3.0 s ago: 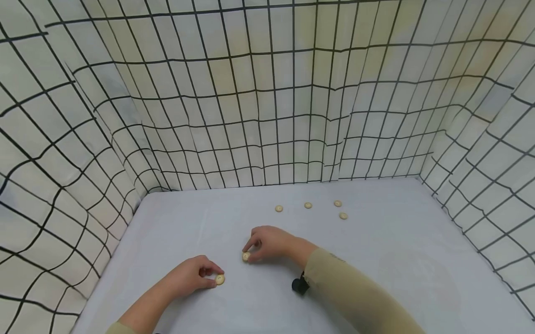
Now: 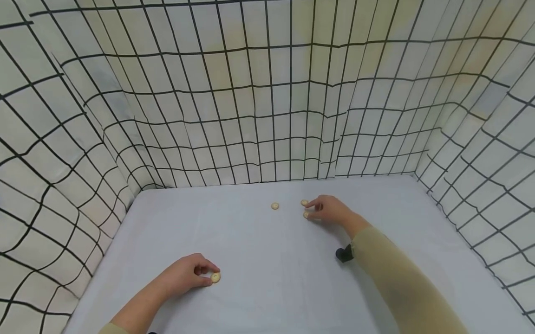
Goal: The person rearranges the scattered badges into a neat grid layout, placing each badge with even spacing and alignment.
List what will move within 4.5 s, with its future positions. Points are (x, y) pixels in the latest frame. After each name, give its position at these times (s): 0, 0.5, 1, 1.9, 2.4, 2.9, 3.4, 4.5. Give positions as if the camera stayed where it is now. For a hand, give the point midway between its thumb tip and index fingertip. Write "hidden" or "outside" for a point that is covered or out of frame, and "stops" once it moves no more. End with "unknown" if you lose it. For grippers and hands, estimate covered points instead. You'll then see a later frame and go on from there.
small round cream badge: (215, 276) (215, 276) (216, 277) (216, 276) (217, 276) (216, 275) (217, 274) (253, 230)
left hand: (206, 276) (208, 276) (208, 276) (208, 276) (209, 276) (208, 275) (208, 273) (243, 231)
right hand: (296, 211) (315, 206) (329, 209) stops

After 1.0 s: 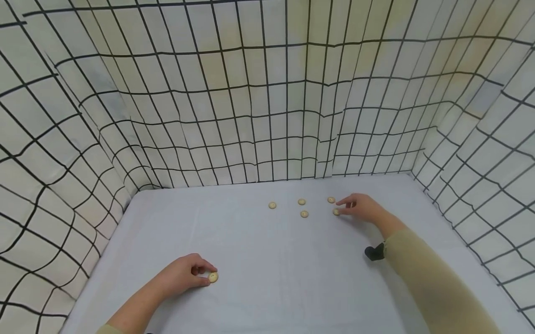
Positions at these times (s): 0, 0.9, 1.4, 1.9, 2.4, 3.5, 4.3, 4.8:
small round cream badge: (213, 276) (214, 276) (214, 276) (214, 275) (215, 274) (250, 230) (270, 215) (273, 216)
left hand: (205, 276) (205, 276) (206, 276) (205, 275) (206, 273) (240, 231) (260, 216) (262, 216)

